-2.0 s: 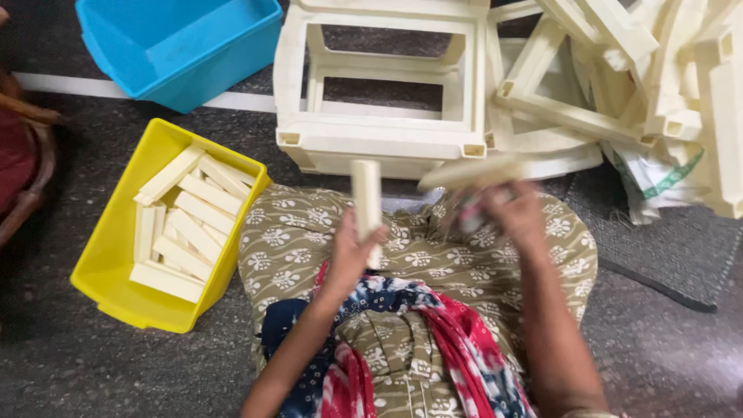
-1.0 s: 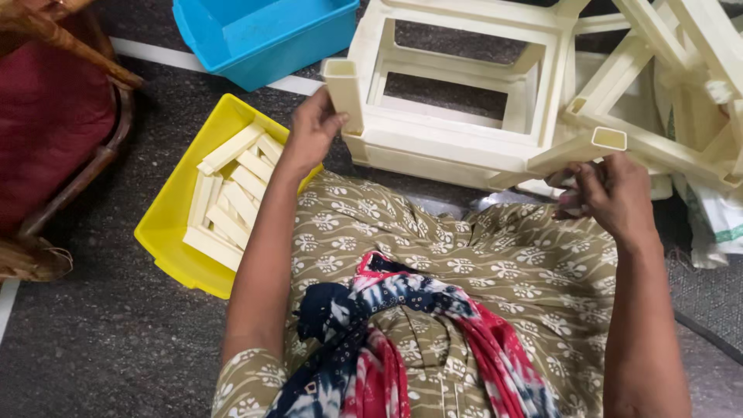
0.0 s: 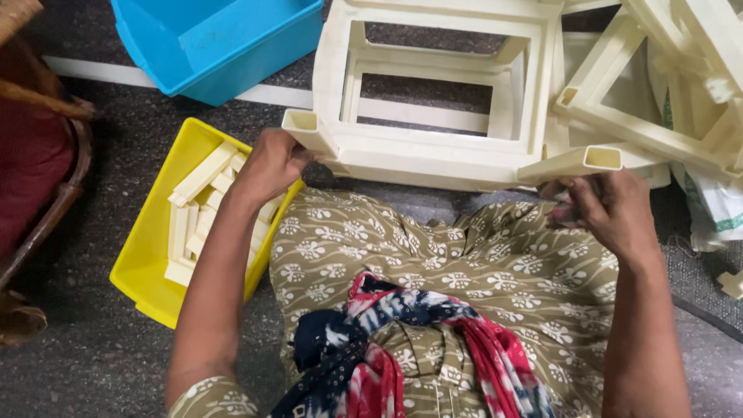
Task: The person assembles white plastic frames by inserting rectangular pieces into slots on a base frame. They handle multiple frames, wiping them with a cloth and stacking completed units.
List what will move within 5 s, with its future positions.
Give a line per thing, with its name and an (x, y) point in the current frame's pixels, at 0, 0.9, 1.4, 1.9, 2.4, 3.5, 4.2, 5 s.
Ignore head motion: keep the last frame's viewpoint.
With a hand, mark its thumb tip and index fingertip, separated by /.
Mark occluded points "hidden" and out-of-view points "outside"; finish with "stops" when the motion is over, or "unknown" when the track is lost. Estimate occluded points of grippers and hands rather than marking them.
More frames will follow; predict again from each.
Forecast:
cream plastic leg piece: (569, 164) (546, 171) stops
pink checked cloth: (562, 207) (682, 94) outside hidden hidden (493, 292) (547, 249) (606, 203)
cream rectangular plastic frame: hidden outside outside outside (519, 14) (538, 5) (507, 186) outside
left hand: (312, 153)/(318, 140) (322, 195)/(301, 178) (376, 233)/(375, 219) (359, 150)/(382, 94) (324, 119)/(311, 66) (405, 257)/(378, 209) (401, 232)/(297, 106) outside
right hand: (575, 179)/(564, 176) (646, 72)/(691, 41) outside outside (601, 174)/(627, 120) (514, 269)/(520, 219) (681, 307)/(643, 272) (672, 145)/(628, 161)

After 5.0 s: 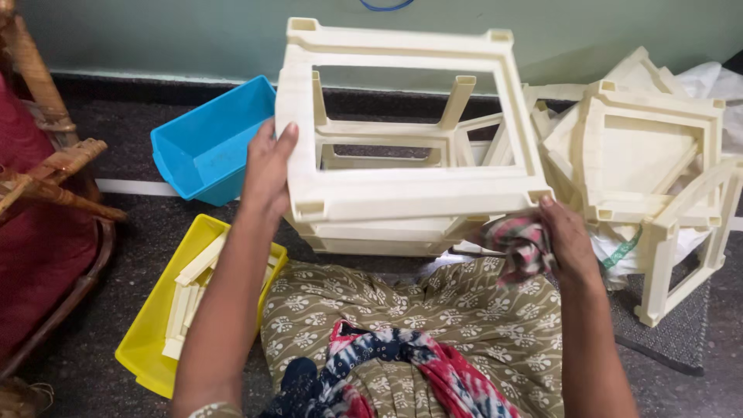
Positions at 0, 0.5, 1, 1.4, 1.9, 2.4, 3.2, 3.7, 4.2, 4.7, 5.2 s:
pink checked cloth: (519, 246) (507, 240) (497, 247) (499, 250) (504, 257) (491, 269) (514, 248) (498, 239) (485, 172) (475, 111) (457, 117)
cream rectangular plastic frame: (409, 120) (397, 121) (395, 128) (396, 131) (398, 131) (392, 133) (393, 133) (389, 134) (390, 135) (394, 142) (387, 143)
left hand: (295, 125)/(297, 115) (291, 115)/(302, 115) (292, 118)/(300, 111) (298, 134)/(300, 124) (286, 178)/(279, 150) (279, 196)/(284, 165) (274, 192)/(283, 172) (274, 192)/(285, 171) (273, 187)/(284, 169) (315, 133)/(302, 82) (307, 90)/(280, 64)
right hand: (546, 199)/(527, 214) (528, 189)/(510, 202) (517, 199)/(500, 210) (516, 203)/(500, 215) (523, 212)/(512, 226) (518, 221)/(496, 227) (492, 240)/(531, 194) (483, 231)/(505, 199) (496, 233)/(510, 203) (481, 86)/(493, 57) (476, 88)/(493, 64)

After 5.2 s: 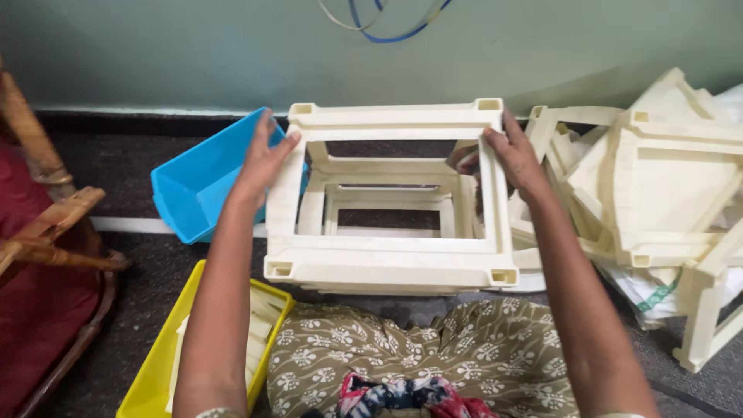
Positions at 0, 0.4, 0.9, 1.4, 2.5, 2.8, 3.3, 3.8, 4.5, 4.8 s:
cream plastic rack assembly: (389, 218) (384, 216) (380, 221) (374, 231) (388, 235) (391, 233) (383, 232) (379, 225) (380, 214) (376, 210)
pink checked cloth: (468, 161) (467, 154) (474, 168) (481, 182) (514, 216) (495, 253) (507, 336) (491, 308) (474, 296) (561, 269)
cream rectangular plastic frame: (392, 192) (385, 194) (379, 206) (355, 217) (371, 222) (374, 218) (373, 217) (379, 194) (374, 181) (372, 179)
left hand: (304, 141)/(274, 110) (314, 130)/(295, 104) (305, 135)/(297, 118) (296, 136)/(290, 122) (272, 227)/(264, 193) (271, 227)/(267, 201) (258, 227)/(251, 206) (278, 260)/(248, 224) (274, 250)/(259, 228) (265, 247)/(254, 227)
right hand: (488, 133)/(506, 102) (487, 125)/(494, 105) (502, 115)/(480, 132) (494, 127)/(465, 148) (507, 181)/(504, 176) (491, 236)/(502, 235) (511, 316)/(508, 290) (496, 278)/(488, 271) (491, 254)/(479, 246) (555, 259)/(571, 248)

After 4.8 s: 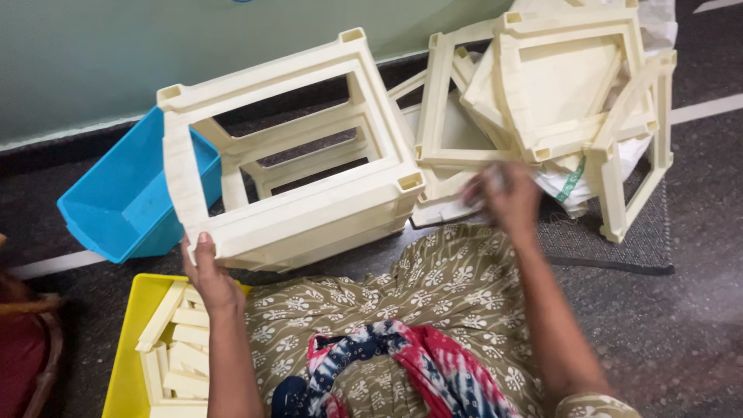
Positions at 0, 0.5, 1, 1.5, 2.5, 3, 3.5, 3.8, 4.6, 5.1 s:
cream plastic rack assembly: (304, 176) (309, 178) (313, 168) (313, 180) (324, 179) stops
pink checked cloth: (488, 186) (540, 172) (585, 194) (564, 169) (468, 224) (412, 262) (378, 288) (356, 313) (489, 183) (486, 192)
cream rectangular plastic frame: (288, 145) (285, 145) (294, 137) (299, 142) (309, 138) stops
cream rectangular plastic frame: (634, 145) (634, 145) (631, 121) (616, 46) (520, 181) stops
cream plastic leg piece: hidden hidden hidden hidden hidden hidden (162, 346) (196, 341) (117, 302) (169, 255)
cream plastic leg piece: hidden hidden hidden hidden hidden hidden hidden (250, 327) (513, 137) (513, 147)
left hand: (203, 238)/(190, 224) (193, 244)/(189, 230) (192, 244)/(200, 231) (209, 257)/(216, 239) (179, 328)/(159, 315) (162, 328)/(154, 326) (151, 367)/(143, 367) (233, 340)/(226, 335) (165, 288)/(158, 270) (215, 251)/(193, 234)
right hand: (480, 178)/(492, 165) (550, 164)/(565, 170) (598, 180)/(618, 163) (577, 185)/(606, 123) (471, 231)/(475, 214) (423, 268)/(416, 250) (391, 295)/(384, 279) (347, 313)/(337, 287) (484, 161)/(476, 150) (484, 167)/(482, 156)

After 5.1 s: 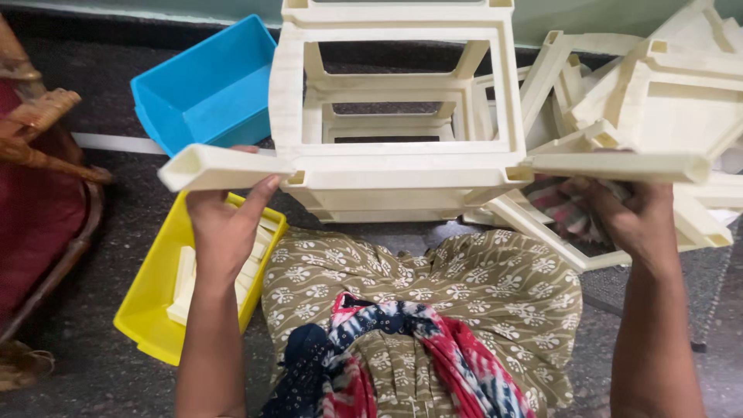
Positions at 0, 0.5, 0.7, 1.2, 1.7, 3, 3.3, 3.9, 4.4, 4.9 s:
cream plastic rack assembly: (389, 139) (389, 139) (389, 139) (389, 139) (389, 139) (385, 115) (386, 111) (385, 142) stops
pink checked cloth: (571, 207) (554, 186) (557, 189) (588, 149) (541, 21) (545, 24) (546, 24) (554, 97) (531, 231) (504, 258)
cream plastic leg piece: (226, 170) (238, 158) (239, 158) (193, 83) outside outside outside (284, 5) hidden hidden
cream plastic leg piece: (615, 167) (558, 135) (553, 127) (612, 91) outside outside outside outside hidden hidden
left hand: (273, 180)/(255, 155) (277, 181)/(266, 170) (272, 179)/(259, 162) (252, 124)/(242, 105) outside outside outside (211, 71)/(190, 49) (229, 275)/(211, 262) (228, 243)/(228, 234)
right hand: (580, 179)/(582, 166) (550, 167)/(542, 161) (539, 163)/(537, 148) (604, 114)/(603, 102) outside outside outside (576, 73)/(585, 54) (556, 221)/(555, 214) (523, 239)/(524, 242)

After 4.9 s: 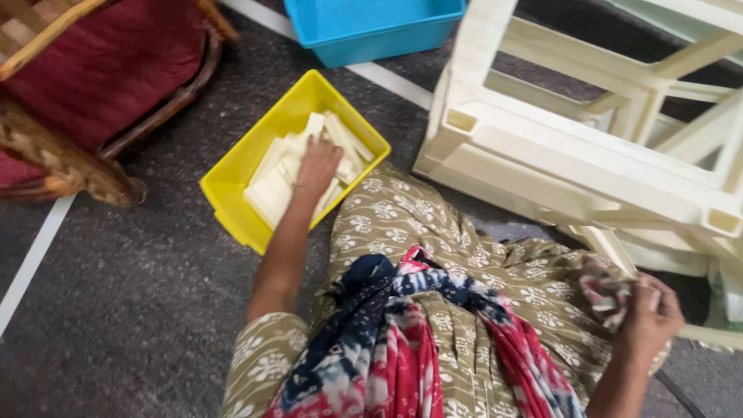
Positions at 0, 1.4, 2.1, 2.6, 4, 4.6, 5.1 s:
pink checked cloth: (606, 293) (497, 287) outside outside outside outside (732, 275)
cream plastic leg piece: hidden (397, 226) (451, 274) (466, 252) (432, 267) (385, 97) (396, 70)
cream plastic leg piece: hidden (430, 223) outside outside outside outside outside
left hand: (333, 159)/(335, 151) (415, 231)/(414, 210) (461, 263)/(470, 258) (487, 258)/(487, 246) (435, 287)/(435, 271) (425, 123)/(413, 92) (427, 99)/(417, 67)
right hand: (641, 283)/(638, 287) (490, 277)/(494, 248) outside outside outside outside outside

